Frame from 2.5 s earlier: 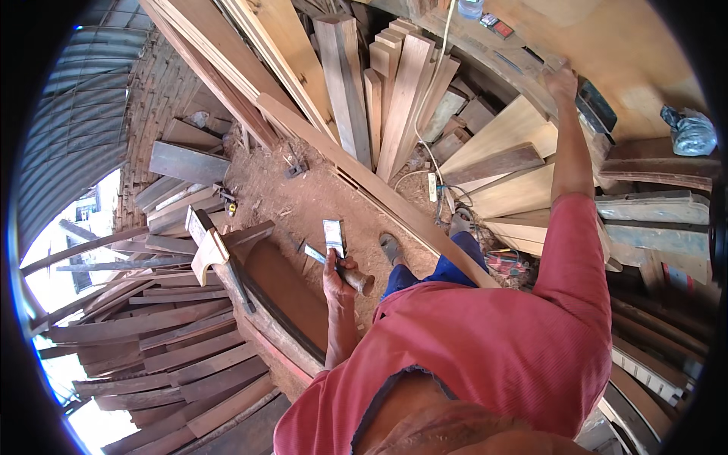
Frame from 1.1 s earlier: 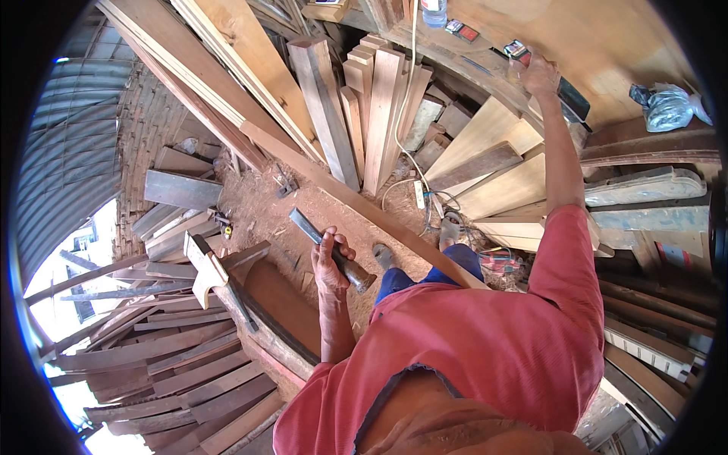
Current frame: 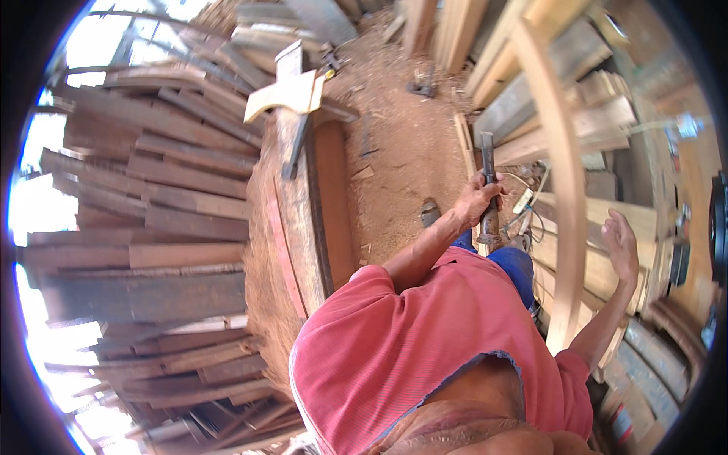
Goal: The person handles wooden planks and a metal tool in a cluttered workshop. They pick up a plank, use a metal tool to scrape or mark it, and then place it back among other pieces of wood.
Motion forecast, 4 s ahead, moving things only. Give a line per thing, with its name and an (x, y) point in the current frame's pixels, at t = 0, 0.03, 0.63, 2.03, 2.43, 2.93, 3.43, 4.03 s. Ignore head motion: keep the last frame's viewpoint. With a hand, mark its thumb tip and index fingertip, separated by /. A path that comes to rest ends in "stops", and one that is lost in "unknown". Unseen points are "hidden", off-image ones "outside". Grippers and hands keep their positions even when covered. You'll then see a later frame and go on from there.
wood-handled chisels: (489, 182) (478, 177) (307, 219) hidden hidden hidden hidden hidden
left hand: (498, 183)/(498, 174) (488, 182)/(489, 172) (308, 229)/(305, 227) (428, 219)/(427, 215) (454, 254)/(453, 248) (475, 213)/(475, 208) (466, 223)/(464, 220) (462, 221)/(461, 220)
right hand: (607, 225)/(613, 209) (600, 220)/(608, 205) (597, 193)/(609, 188) (453, 328)/(459, 328) (443, 336)/(442, 335) (438, 316)/(436, 316) (454, 321)/(451, 319) (447, 321)/(441, 319)

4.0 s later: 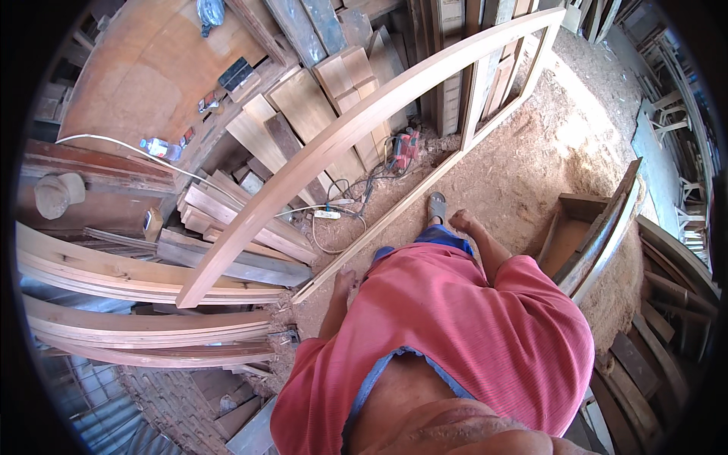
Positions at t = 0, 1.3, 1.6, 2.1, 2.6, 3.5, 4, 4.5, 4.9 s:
black metal pincers: hidden hidden hidden hidden hidden (347, 200) (350, 209) (371, 220) (365, 240)
left hand: (354, 271)/(356, 271) (359, 266)/(360, 266) (354, 268)/(356, 271) (358, 267)/(360, 268) (380, 274)/(377, 274) (419, 274)/(403, 287) (419, 279)/(402, 291) (411, 271)/(385, 283) (372, 245)/(363, 232)
right hand: (449, 221)/(453, 226) (447, 222)/(451, 224) (443, 220)/(445, 222) (453, 216)/(457, 216) (437, 214)/(441, 216) (371, 201)/(368, 196) (358, 209)/(364, 208) (377, 213)/(378, 220) (367, 226)/(366, 231)

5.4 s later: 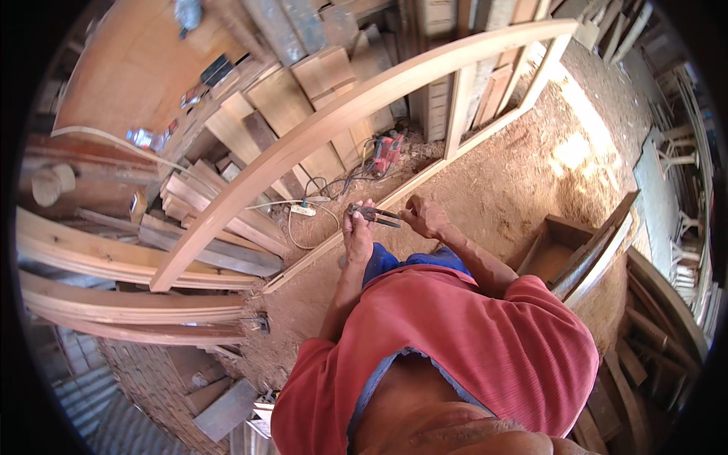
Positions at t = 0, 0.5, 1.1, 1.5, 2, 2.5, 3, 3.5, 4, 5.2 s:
large wooden door frame: (347, 110) (347, 110) (347, 110) (347, 110) (537, 29) (542, 28) (529, 35) (541, 30) (547, 34) (574, 62)
black metal pincers: (373, 214) (481, 180) (564, 154) (593, 142) (603, 85) (583, 55) (564, 26) (570, 31) (568, 30) (576, 36)
left hand: (355, 214)/(360, 204) (453, 169)/(459, 166) (510, 82)/(505, 72) (533, 56)/(526, 48) (566, 36)/(563, 25) (558, 23)/(547, 18) (552, 24)/(547, 26) (550, 23)/(543, 21) (553, 34)/(555, 42) (586, 54)/(585, 67)
right hand: (399, 215)/(408, 210) (482, 208)/(482, 210) (551, 170)/(547, 173) (584, 156)/(581, 159) (598, 96)/(595, 99) (581, 64)/(581, 69) (563, 32)/(564, 35) (561, 36)/(560, 38) (558, 30)/(558, 39) (568, 31)/(566, 36)

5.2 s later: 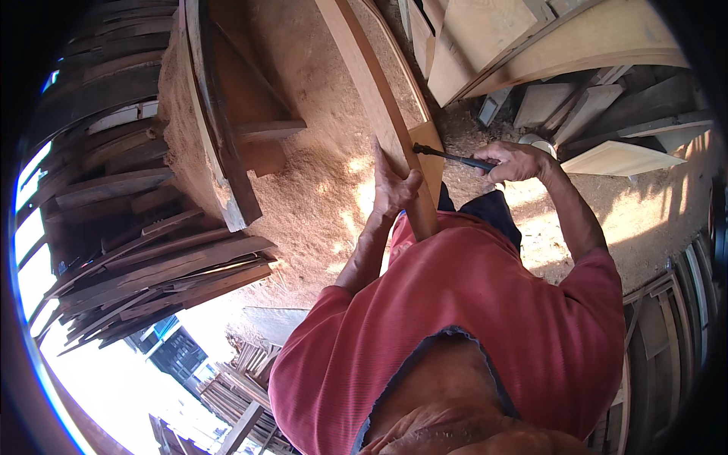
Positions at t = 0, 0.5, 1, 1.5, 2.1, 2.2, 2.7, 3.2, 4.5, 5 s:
large wooden door frame: (373, 85) (374, 86) (368, 96) (372, 93) (376, 90) (376, 90) (384, 86) (383, 86) (384, 84) (376, 55)
black metal pincers: (455, 158) (453, 147) (445, 163) (448, 143) (445, 165) (446, 161) (455, 147) (453, 158) (452, 173) (470, 148)
left hand: (414, 173)/(375, 132) (421, 172)/(393, 139) (413, 179)/(388, 143) (420, 176)/(384, 142) (421, 178)/(390, 140) (422, 177)/(391, 143) (430, 170)/(395, 136) (431, 173)/(397, 134) (431, 172)/(395, 137) (435, 166)/(395, 132)
right hand: (491, 180)/(483, 174) (480, 156)/(481, 143) (458, 169)/(462, 169) (479, 137)/(481, 136) (454, 174)/(459, 173) (461, 170)/(466, 169) (488, 153)/(473, 141) (466, 166)/(475, 168) (455, 187)/(457, 195) (475, 164)/(476, 167)

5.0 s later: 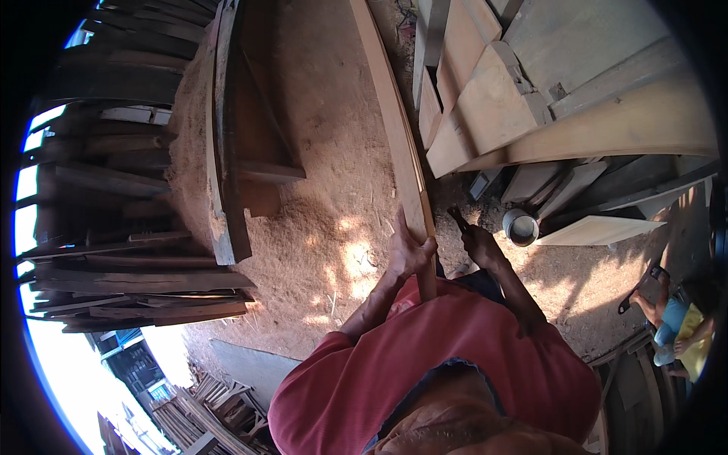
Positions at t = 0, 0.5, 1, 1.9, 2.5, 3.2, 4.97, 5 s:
large wooden door frame: (396, 131) (408, 103) (441, 85) (458, 76) (459, 94) (485, 91) outside outside
black metal pincers: (462, 223) (472, 240) (493, 250) (507, 250) (504, 240) (500, 198) (276, 7) (277, 1)
left hand: (431, 239)/(399, 204) (447, 229)/(415, 194) (484, 226)/(446, 187) (492, 224)/(460, 186) (488, 220)/(460, 182) (432, 167)/(428, 169) (260, 40)/(259, 40) (261, 38)/(260, 38)
right hand: (465, 239)/(465, 241) (465, 249)/(463, 251) (486, 259)/(484, 259) (501, 259)/(501, 261) (499, 256)/(508, 256) (493, 203)/(501, 206) (276, 11)/(273, 10) (275, 8)/(273, 7)

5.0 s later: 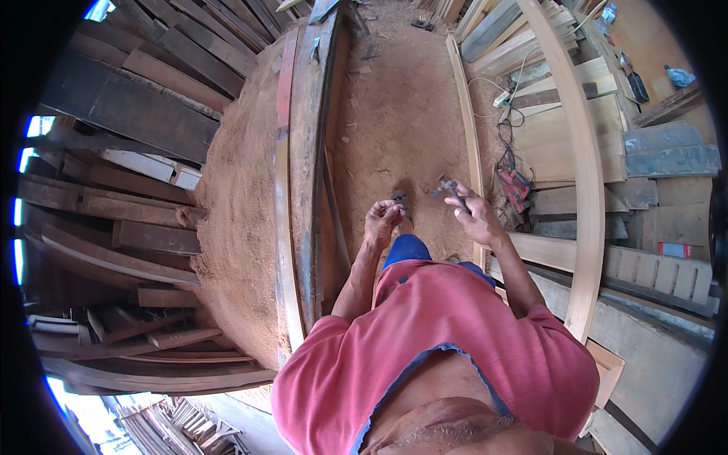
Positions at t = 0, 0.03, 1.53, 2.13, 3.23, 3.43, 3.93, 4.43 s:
large wooden door frame: (588, 171) (588, 171) (588, 171) (574, 151) (582, 163) (584, 180) (555, 189) (566, 192)
black metal pincers: (457, 197) (462, 188) (535, 124) (502, 180) hidden hidden hidden hidden
left hand: (396, 205)/(393, 202) (397, 200)/(394, 196) (502, 62)/(499, 73) (538, 44)/(543, 67) (539, 39)/(547, 59) (537, 37)/(547, 55) (529, 35)/(535, 50) (535, 35)/(544, 52)
right hand: (459, 211)/(451, 200) (459, 204)/(451, 193) (548, 115)/(548, 116) (507, 175)/(505, 171) (563, 253)/(560, 238) (556, 283)/(556, 270) (552, 334)/(550, 322) (562, 300)/(558, 294)

